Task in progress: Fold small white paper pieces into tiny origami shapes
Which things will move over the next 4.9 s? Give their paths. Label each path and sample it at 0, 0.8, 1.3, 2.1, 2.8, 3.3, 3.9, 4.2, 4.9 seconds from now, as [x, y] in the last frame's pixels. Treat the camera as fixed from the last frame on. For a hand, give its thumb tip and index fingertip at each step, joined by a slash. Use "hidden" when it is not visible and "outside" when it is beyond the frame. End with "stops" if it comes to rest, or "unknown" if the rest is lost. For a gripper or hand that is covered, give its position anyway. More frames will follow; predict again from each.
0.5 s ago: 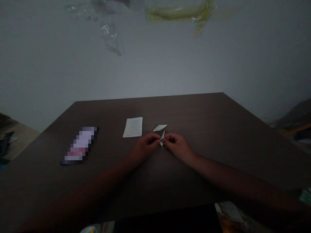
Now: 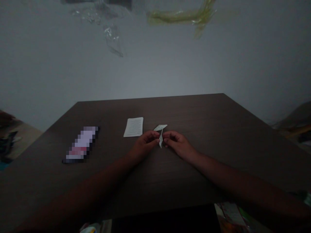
small folded white paper piece: [161, 139] [164, 144] [165, 144] [172, 137] [170, 138] [170, 141] [170, 142] [168, 146] [163, 143]
small folded white paper piece: [160, 127] [160, 127] [162, 128] [162, 135] [164, 137] [165, 140] [166, 142] [166, 138] [161, 142]
right hand: [159, 140]/[161, 138] [162, 140]/[165, 141] [162, 139]/[165, 141] [169, 131]/[172, 134] [166, 134]/[168, 135] [167, 137]/[168, 137] [166, 138]/[168, 138] [163, 138]/[166, 138] [163, 147]/[160, 145]

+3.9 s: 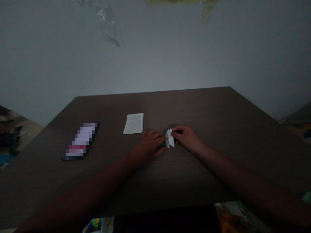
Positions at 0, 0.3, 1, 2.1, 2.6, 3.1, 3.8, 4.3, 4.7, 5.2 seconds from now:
small folded white paper piece: [171, 138] [169, 142] [164, 139] stops
left hand: [163, 147]/[167, 140] [162, 147]/[167, 140] [159, 142]/[161, 137] [157, 141]/[162, 139] [157, 141]/[162, 140] [155, 142]/[161, 142] [158, 142]/[159, 145] [158, 142]/[159, 146] [155, 141]/[158, 141] [155, 142]/[161, 142]
right hand: [167, 134]/[169, 134] [163, 135]/[167, 135] [164, 143]/[160, 142] [168, 141]/[162, 140] [168, 141]/[162, 140] [168, 142]/[164, 142] [166, 142]/[165, 147] [166, 143]/[165, 146] [167, 142]/[163, 141] [167, 143]/[164, 143]

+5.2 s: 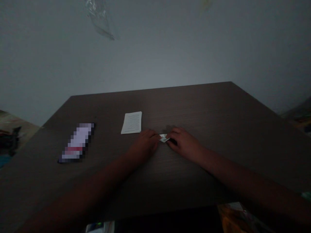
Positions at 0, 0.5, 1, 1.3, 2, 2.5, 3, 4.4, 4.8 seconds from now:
small folded white paper piece: [164, 138] [164, 140] [168, 144] [168, 145] [167, 143] [162, 136] [163, 127] [164, 119] [164, 119]
small folded white paper piece: [163, 137] [164, 139] [167, 143] [167, 146] [165, 143] [162, 136] [162, 125] hidden hidden
white printed paper sheet: [132, 122] [132, 122] [132, 122] [132, 122] [132, 122] [132, 122] [132, 122] [132, 121] [138, 125]
left hand: [155, 141]/[160, 141] [158, 143]/[163, 143] [163, 146]/[164, 149] [163, 147]/[167, 148] [161, 145]/[165, 145] [153, 139]/[159, 135] [144, 132]/[144, 125] [134, 127]/[137, 128] [139, 131]/[142, 132]
right hand: [167, 142]/[164, 142] [165, 142]/[165, 146] [170, 144]/[168, 146] [170, 144]/[169, 145] [167, 144]/[167, 145] [170, 138]/[168, 139] [170, 132]/[166, 131] [167, 136]/[163, 132] [165, 141]/[158, 134]

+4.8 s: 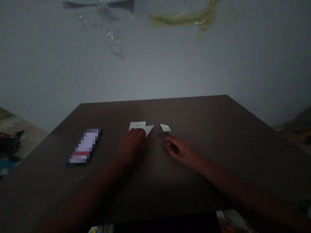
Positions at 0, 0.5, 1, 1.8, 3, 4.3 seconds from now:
white printed paper sheet: [143, 133] [160, 149] [163, 153] [164, 150] [164, 147] [162, 148]
left hand: [142, 138]/[144, 139] [164, 158]/[165, 156] [157, 153]/[161, 153] [156, 152]/[161, 155] [156, 156]/[163, 157] [154, 153]/[160, 153]
right hand: [166, 148]/[160, 142] [167, 156]/[160, 153] [172, 152]/[165, 152] [177, 148]/[173, 150] [168, 153]/[161, 153] [168, 152]/[162, 154]

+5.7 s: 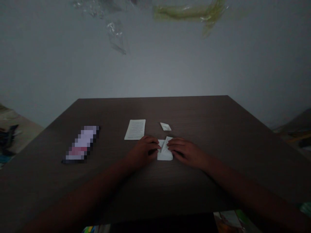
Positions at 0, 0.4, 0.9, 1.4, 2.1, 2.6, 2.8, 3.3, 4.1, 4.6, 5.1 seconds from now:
left hand: [154, 151]/[160, 151] [155, 152]/[161, 151] [156, 152]/[160, 150] [157, 152]/[160, 150] [156, 152]/[160, 152] [156, 152]/[161, 152] [155, 152]/[161, 153] [155, 153]/[161, 154] [151, 156]/[162, 153] stops
right hand: [171, 153]/[164, 153] [170, 154]/[164, 154] [170, 156]/[163, 154] [170, 156]/[163, 153] [170, 159]/[163, 156] [169, 159]/[163, 157] [169, 159]/[162, 156] [172, 159]/[161, 155] [171, 159]/[159, 153] [171, 157]/[163, 154] [169, 160]/[162, 156]

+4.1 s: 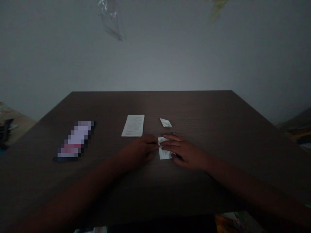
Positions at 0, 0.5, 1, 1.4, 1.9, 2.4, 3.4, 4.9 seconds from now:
left hand: [149, 154]/[161, 151] [149, 154]/[161, 151] [148, 154]/[161, 151] [148, 153]/[159, 150] [147, 149]/[159, 144] [147, 149]/[159, 144] [157, 153]/[160, 153] [156, 155]/[160, 146]

